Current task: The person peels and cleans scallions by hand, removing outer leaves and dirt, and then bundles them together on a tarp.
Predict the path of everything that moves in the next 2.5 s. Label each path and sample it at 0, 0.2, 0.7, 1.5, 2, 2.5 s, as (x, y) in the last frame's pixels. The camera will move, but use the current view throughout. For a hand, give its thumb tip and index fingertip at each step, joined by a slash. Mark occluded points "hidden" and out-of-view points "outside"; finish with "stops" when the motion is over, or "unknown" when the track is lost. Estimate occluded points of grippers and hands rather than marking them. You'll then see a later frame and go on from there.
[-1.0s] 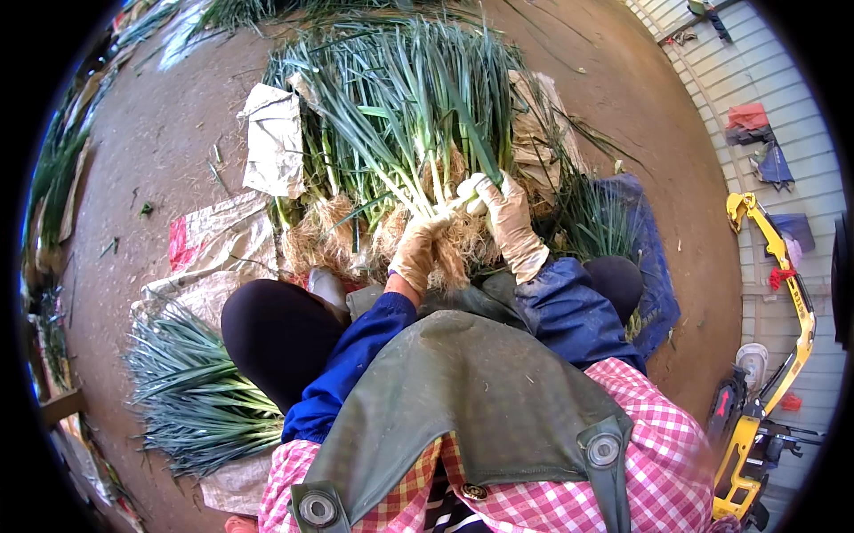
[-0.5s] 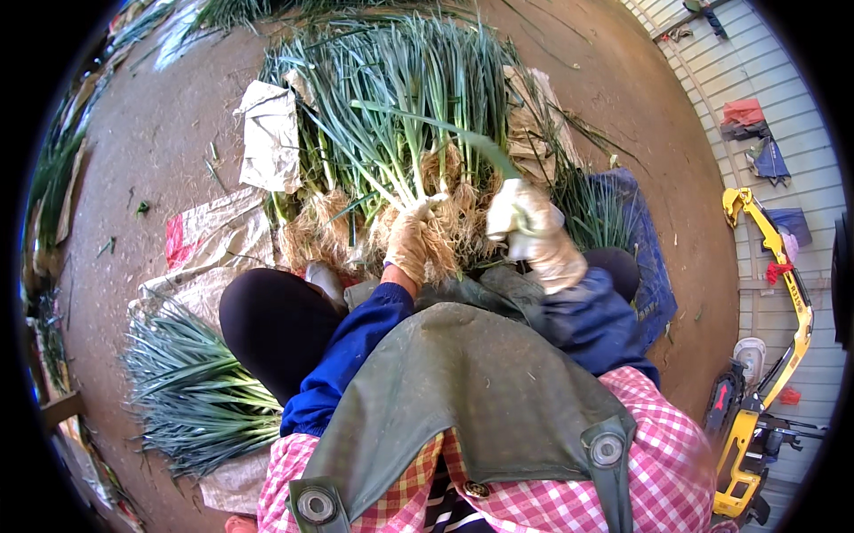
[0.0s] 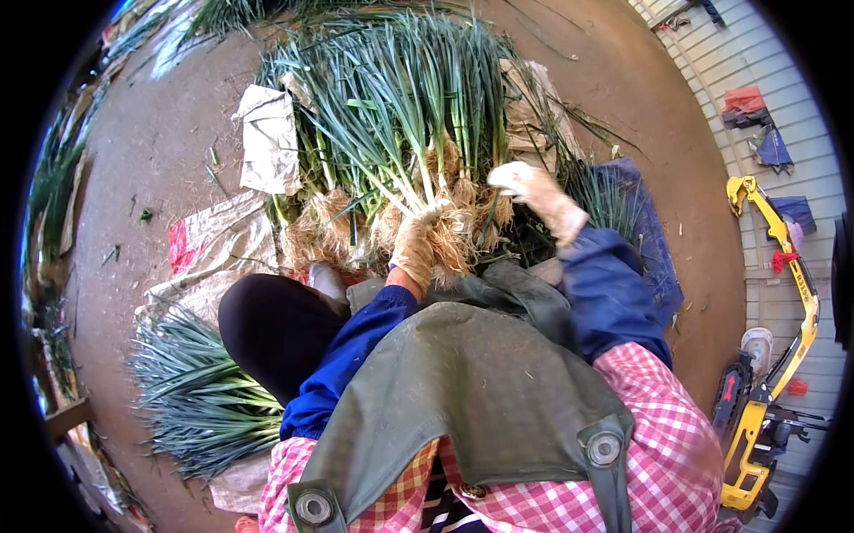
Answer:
bunch of scallions: (398, 157) (396, 151) (387, 154) (391, 150) (389, 155) (373, 153)
left hand: (438, 204)/(444, 203) (440, 203)/(447, 199) (434, 206)/(433, 202) (451, 216)/(440, 198) (425, 195)/(437, 195) (427, 195)/(429, 188)
right hand: (498, 175)/(493, 176) (431, 177)/(420, 183) (430, 198)/(427, 202) (432, 216)/(428, 210) (438, 211)/(431, 213) (460, 215)/(473, 213)

